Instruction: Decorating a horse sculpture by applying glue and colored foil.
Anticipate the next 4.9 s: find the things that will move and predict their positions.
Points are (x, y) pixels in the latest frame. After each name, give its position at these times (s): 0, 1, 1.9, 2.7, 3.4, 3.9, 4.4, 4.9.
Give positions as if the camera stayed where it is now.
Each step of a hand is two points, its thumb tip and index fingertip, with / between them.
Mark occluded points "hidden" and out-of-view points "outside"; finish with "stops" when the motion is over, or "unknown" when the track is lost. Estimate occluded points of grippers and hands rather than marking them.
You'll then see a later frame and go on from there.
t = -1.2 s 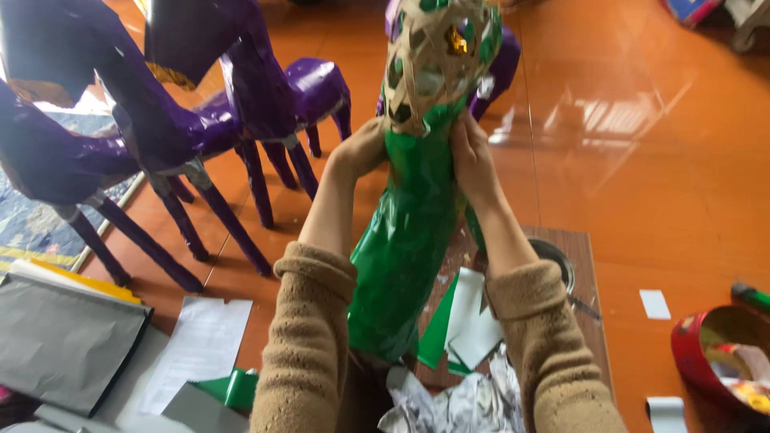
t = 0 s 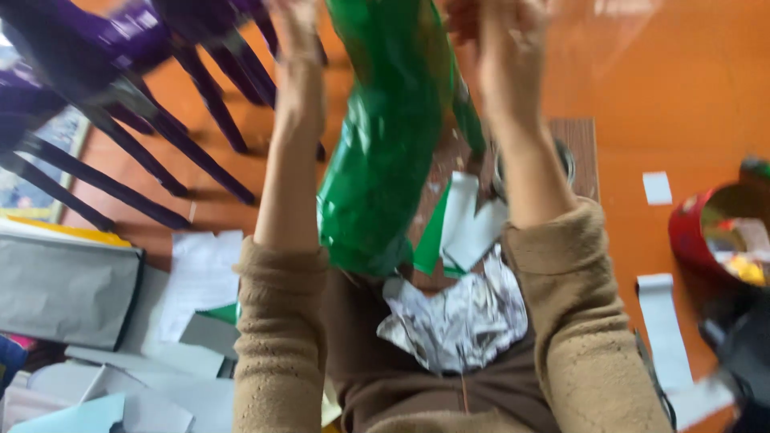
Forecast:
green foil strip with white backing: (479, 233) (471, 224) (443, 225) (444, 230) (443, 230) (443, 225) (443, 218) (447, 208)
thin glue applicator stick: hidden (552, 173) (471, 223) (469, 221) (475, 224) (475, 267) (473, 269) (537, 208)
left hand: (273, 10)/outside (459, 246)/(457, 236) (442, 240)/(440, 233) (439, 248)/(437, 237) (439, 247)/(438, 237) (435, 240)/(437, 235) (431, 224)/(427, 220) (433, 209)/(435, 199)
right hand: outside/(459, 22) (561, 189)/(562, 188) (495, 234)/(486, 229) (481, 232)/(473, 221) (493, 232)/(485, 223) (500, 285)/(492, 276) (505, 296)/(492, 279) (558, 249)/(549, 228)

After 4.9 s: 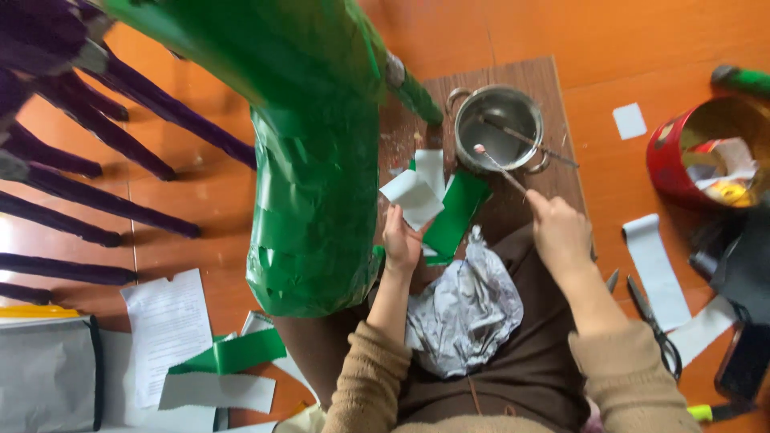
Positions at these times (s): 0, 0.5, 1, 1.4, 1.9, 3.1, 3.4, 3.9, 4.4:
green foil strip with white backing: (411, 198) (458, 248) (386, 260) outside outside outside outside outside outside
thin glue applicator stick: (508, 176) (559, 199) stops
left hand: (396, 203)/(396, 190) (447, 244)/(427, 218) (301, 314)/(296, 299) outside outside outside (104, 116)/(93, 12) outside outside
right hand: (538, 220)/(525, 198) (486, 221)/(482, 222) (504, 207)/(501, 203) outside outside outside outside outside outside

